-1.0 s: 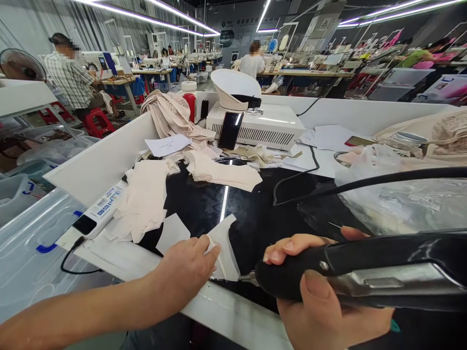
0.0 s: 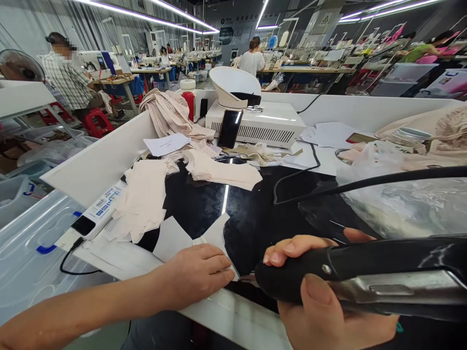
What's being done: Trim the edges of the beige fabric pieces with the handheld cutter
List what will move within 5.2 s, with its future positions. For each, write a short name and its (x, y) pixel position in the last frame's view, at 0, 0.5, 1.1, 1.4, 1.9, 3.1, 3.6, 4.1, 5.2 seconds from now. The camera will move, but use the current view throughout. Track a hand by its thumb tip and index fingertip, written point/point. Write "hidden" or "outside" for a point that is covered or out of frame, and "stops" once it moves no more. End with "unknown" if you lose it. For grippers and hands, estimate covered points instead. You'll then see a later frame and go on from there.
black handheld electric cutter: (376, 278) (373, 272) (355, 252) (353, 244) (342, 243) (337, 264) (338, 264) (327, 244) (328, 244)
beige fabric piece: (217, 248) (217, 248) (219, 251) (220, 251) (219, 255) (221, 273) (221, 271) (222, 268) (215, 284)
white paper template: (173, 240) (173, 240) (173, 240) (173, 240) (173, 240) (160, 242) (160, 242) (159, 242) (170, 281)
left hand: (228, 273)/(233, 274) (225, 275)/(235, 274) (224, 274)/(237, 273) (223, 274)/(235, 275) (226, 281)/(238, 278) (218, 279)/(223, 262) (217, 287)/(225, 271) (218, 287)/(224, 273) (217, 270)/(218, 255)
right hand: (298, 255)/(342, 229) (299, 250)/(345, 228) (284, 233)/(333, 213) (283, 224)/(330, 206) (274, 222)/(318, 207) (277, 239)/(321, 218) (277, 237)/(321, 216) (262, 221)/(307, 203) (263, 226)/(302, 208)

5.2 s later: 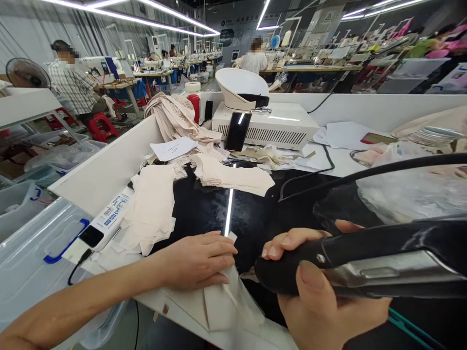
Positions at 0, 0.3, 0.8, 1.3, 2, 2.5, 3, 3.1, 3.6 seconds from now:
black handheld electric cutter: (365, 263) (368, 265) (354, 261) (348, 252) (322, 229) (309, 216) (339, 210) (351, 204) (345, 207)
beige fabric piece: (230, 299) (225, 296) (222, 296) (222, 295) (228, 296) (225, 294) (221, 293) (222, 291) (231, 273)
left hand: (231, 284)/(231, 267) (221, 272)/(226, 261) (212, 279)/(222, 267) (211, 279)/(224, 269) (214, 282)/(225, 270) (214, 281)/(226, 269) (214, 261)/(226, 254) (220, 261)/(227, 257) (221, 254)/(224, 268)
right hand: (290, 244)/(334, 224) (289, 246)/(332, 225) (275, 241)/(326, 236) (274, 236)/(322, 234) (261, 220)/(300, 218) (257, 209)/(289, 208) (279, 209)/(320, 207) (299, 211)/(333, 204) (337, 274)/(341, 243)

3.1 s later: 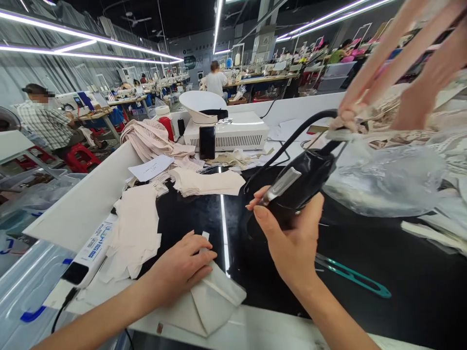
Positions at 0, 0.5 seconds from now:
beige fabric piece: (215, 297) (224, 277)
left hand: (209, 266)/(216, 261) (212, 261)/(216, 274)
right hand: (250, 203)/(276, 192) (306, 251)/(304, 223)

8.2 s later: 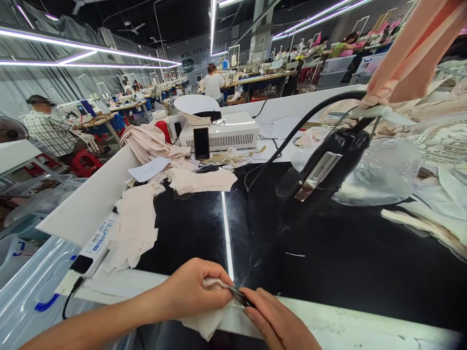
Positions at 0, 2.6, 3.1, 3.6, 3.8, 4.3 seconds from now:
beige fabric piece: (210, 311) (227, 274) (214, 245) (201, 218) (202, 178) (207, 183)

